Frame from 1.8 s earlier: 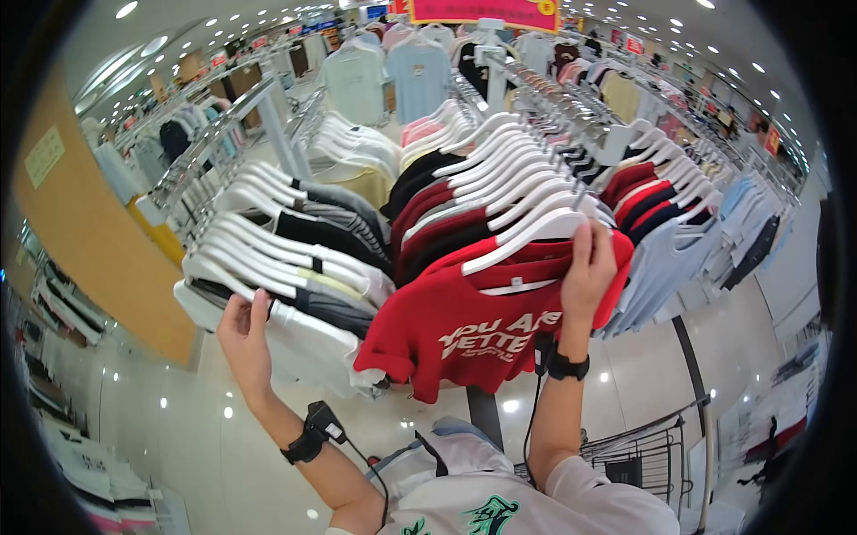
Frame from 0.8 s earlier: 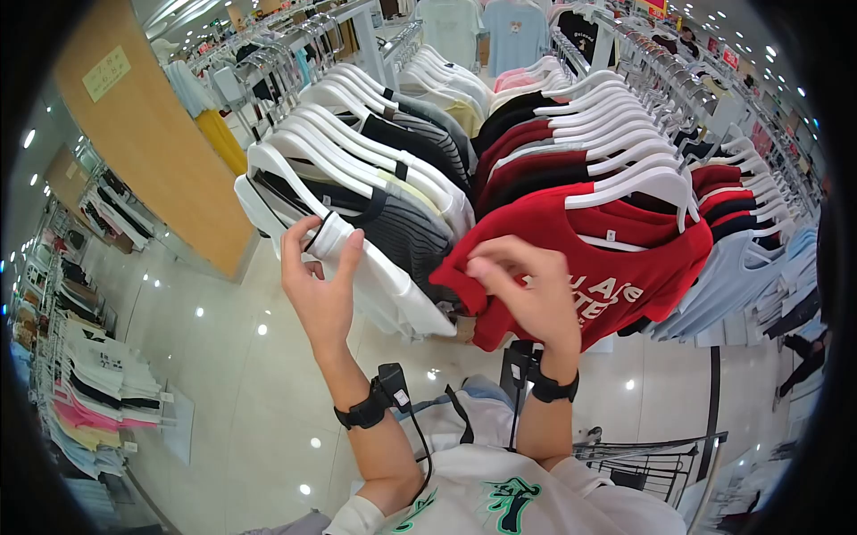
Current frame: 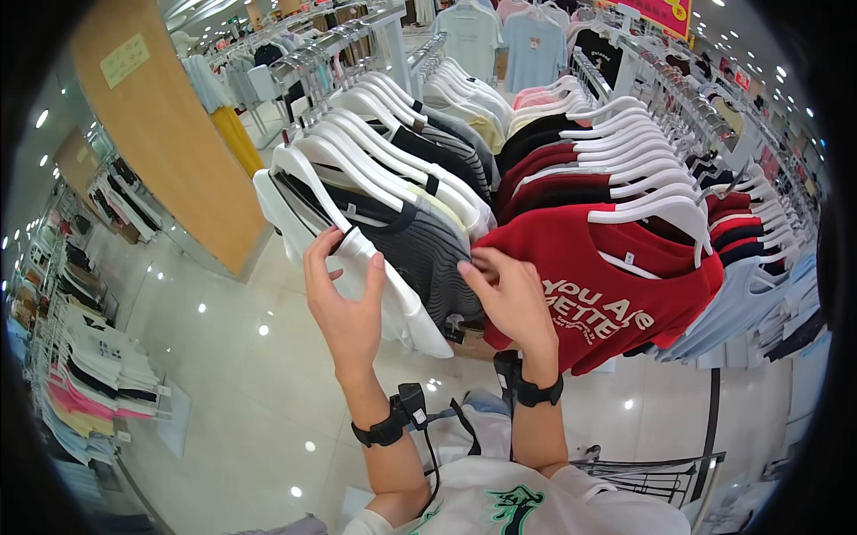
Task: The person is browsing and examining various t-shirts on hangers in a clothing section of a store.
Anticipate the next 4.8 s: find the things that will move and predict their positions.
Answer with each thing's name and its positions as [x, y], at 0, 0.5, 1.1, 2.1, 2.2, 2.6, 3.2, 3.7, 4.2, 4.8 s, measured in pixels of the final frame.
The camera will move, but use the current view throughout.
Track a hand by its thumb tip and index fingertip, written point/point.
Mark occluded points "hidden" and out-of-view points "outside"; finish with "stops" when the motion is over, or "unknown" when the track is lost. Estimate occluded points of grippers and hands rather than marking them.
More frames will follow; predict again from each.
white black-trimmed t-shirt on hanger: [375, 281] [324, 244] [327, 240] [323, 258] [324, 257] [324, 255] [327, 258] [331, 253] [326, 249] [322, 246]
dark gray striped t-shirt on hanger: [428, 265] [399, 274] [400, 306] [384, 329] [384, 331] [388, 333] [395, 326] [382, 293] [380, 275] [381, 269]
plain gray t-shirt on hanger: [439, 227] [402, 257] [407, 300] [398, 317] [397, 318] [402, 320] [399, 306] [387, 274] [388, 261] [401, 254]
pale yellow t-shirt on hanger: [439, 210] [439, 210] [397, 248] [420, 262] [419, 262] [416, 264] [430, 277] [427, 274] [421, 276] [432, 259]
left hand: [378, 254]/[340, 228] [415, 249]/[354, 205] [387, 269]/[357, 221] [368, 272]/[358, 241] [368, 273]/[357, 241] [368, 273]/[356, 240] [388, 268]/[366, 233] [401, 286]/[374, 239] [409, 302]/[409, 278] [425, 310]/[408, 283]
right hand: [467, 262]/[475, 258] [429, 284]/[431, 291] [414, 280]/[418, 256] [454, 247]/[460, 237] [451, 252]/[457, 242] [438, 296]/[446, 295] [445, 285]/[439, 301] [427, 295]/[427, 308] [416, 324]/[441, 334] [429, 295]/[434, 305]

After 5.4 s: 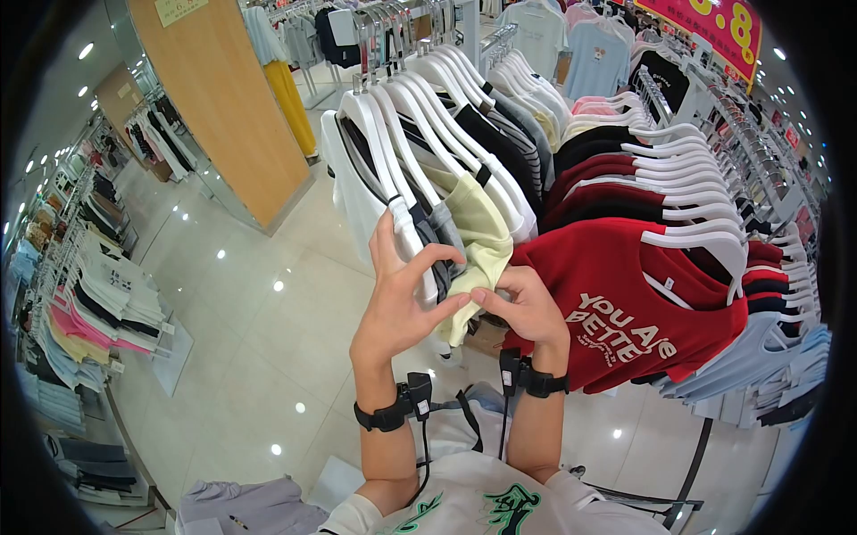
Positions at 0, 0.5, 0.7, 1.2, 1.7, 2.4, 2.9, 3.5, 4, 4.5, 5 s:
white black-trimmed t-shirt on hanger: [370, 211] [371, 212] [371, 211] [370, 213] [372, 212] [372, 213] [371, 213] [370, 213] [372, 210] [373, 208] [388, 216]
dark gray striped t-shirt on hanger: [428, 241] [429, 239] [430, 239] [429, 240] [429, 237] [426, 238] [425, 238] [424, 237] [425, 236] [423, 248] [438, 271]
right hand: [473, 291]/[466, 288] [473, 292]/[466, 286] [473, 292]/[466, 286] [471, 294]/[463, 287] [474, 296]/[465, 287] [468, 293]/[469, 295] [471, 300]/[466, 294] [472, 296]/[471, 296] [466, 298]/[459, 291] [492, 269]/[491, 281] [495, 257]/[503, 234]

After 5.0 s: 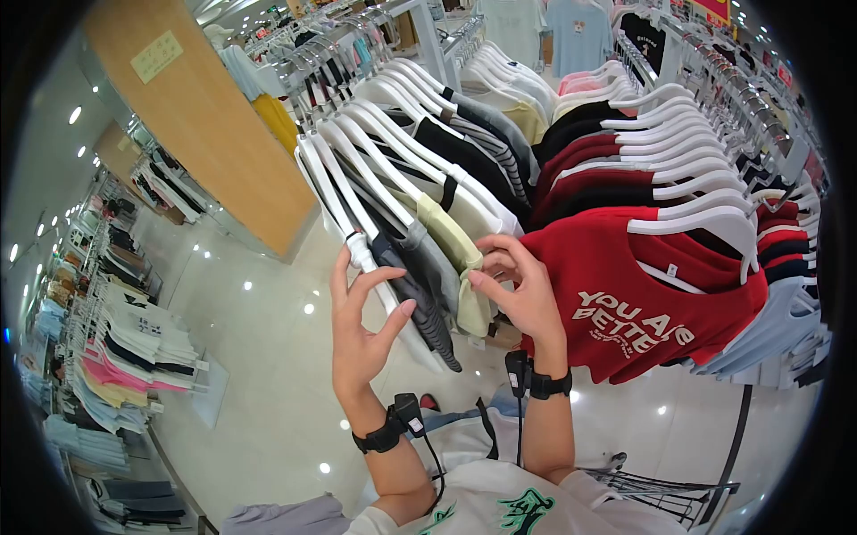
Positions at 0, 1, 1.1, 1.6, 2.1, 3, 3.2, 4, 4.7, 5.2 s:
white black-trimmed t-shirt on hanger: [355, 251] [306, 213] [297, 216] [299, 212] [308, 206] [317, 207] stops
dark gray striped t-shirt on hanger: [412, 297] [374, 307] [358, 309] [363, 299] [367, 294] [398, 288] [395, 287] [402, 290] stops
plain gray t-shirt on hanger: [431, 265] [417, 256] [414, 251] [387, 246] [395, 224] [391, 218] stops
pale yellow t-shirt on hanger: [458, 254] [468, 234] [477, 231] stops
left hand: [413, 305]/[400, 276] [382, 295]/[364, 237] [367, 299]/[354, 248] [368, 290]/[363, 249] [371, 292]/[368, 253] [387, 285]/[379, 249] [387, 285]/[380, 248] stops
right hand: [471, 273]/[480, 247] [445, 265]/[471, 235] [458, 251]/[485, 229] [415, 262]/[423, 256] [425, 248]/[433, 221] [425, 263]/[427, 257] [422, 265]/[426, 257] [423, 273]/[422, 261] [425, 272]/[424, 265] [424, 271]/[420, 255]

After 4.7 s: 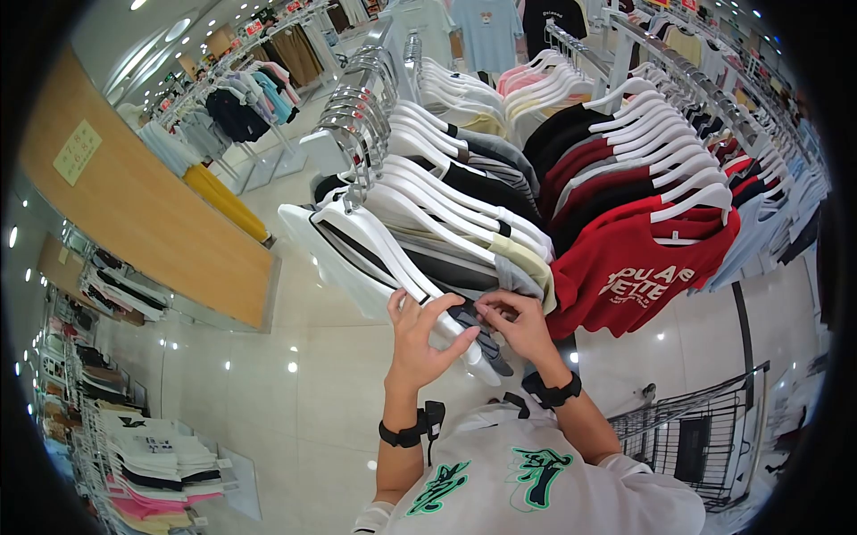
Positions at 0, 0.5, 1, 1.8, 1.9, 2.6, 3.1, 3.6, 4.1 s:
white black-trimmed t-shirt on hanger: [367, 285] [367, 285] [370, 287] [414, 304] [409, 303] [417, 266] [381, 300] [386, 326] [406, 330]
left hand: [476, 328]/[459, 298] [475, 328]/[459, 298] [479, 326]/[462, 295] [305, 212]/[307, 187] [319, 200]/[328, 182] [310, 245]/[315, 233] [333, 228]/[335, 199] [344, 211]/[347, 204] [332, 210]/[337, 214]
right hand: [483, 306]/[477, 301] [484, 307]/[474, 294] [491, 318]/[484, 308] [459, 281]/[483, 195] [455, 263]/[475, 189] [448, 244]/[456, 186] [465, 250]/[465, 200] [460, 248]/[468, 208] [465, 243]/[473, 199]

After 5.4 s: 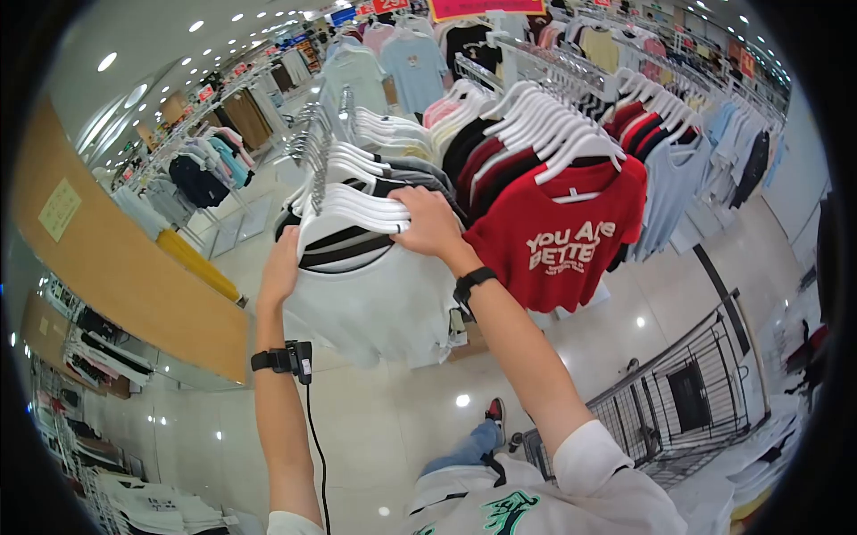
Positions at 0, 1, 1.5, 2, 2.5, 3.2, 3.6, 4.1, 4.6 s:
left hand: [292, 227]/[304, 228] [282, 230]/[289, 219] [279, 233]/[287, 225] [275, 228]/[284, 229] [282, 234]/[289, 223] [292, 230]/[297, 230] [292, 221]/[296, 217] [291, 227]/[299, 223] [292, 220]/[295, 211]

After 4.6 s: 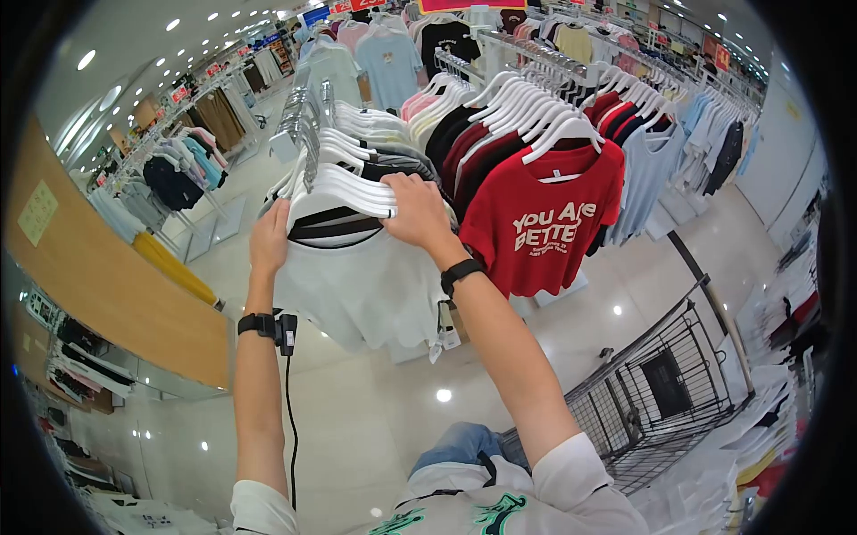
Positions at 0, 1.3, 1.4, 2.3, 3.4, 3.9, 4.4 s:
left hand: [282, 201]/[284, 194] [282, 202]/[285, 207] [282, 203]/[286, 208] [282, 205]/[286, 205] [315, 162]/[305, 154] [314, 163]/[296, 155] [308, 165]/[298, 152]
right hand: [385, 209]/[384, 180] [380, 207]/[382, 178] [381, 208]/[383, 179] [382, 207]/[385, 178] [369, 218]/[372, 186] [368, 218]/[372, 187] [374, 233]/[378, 187]

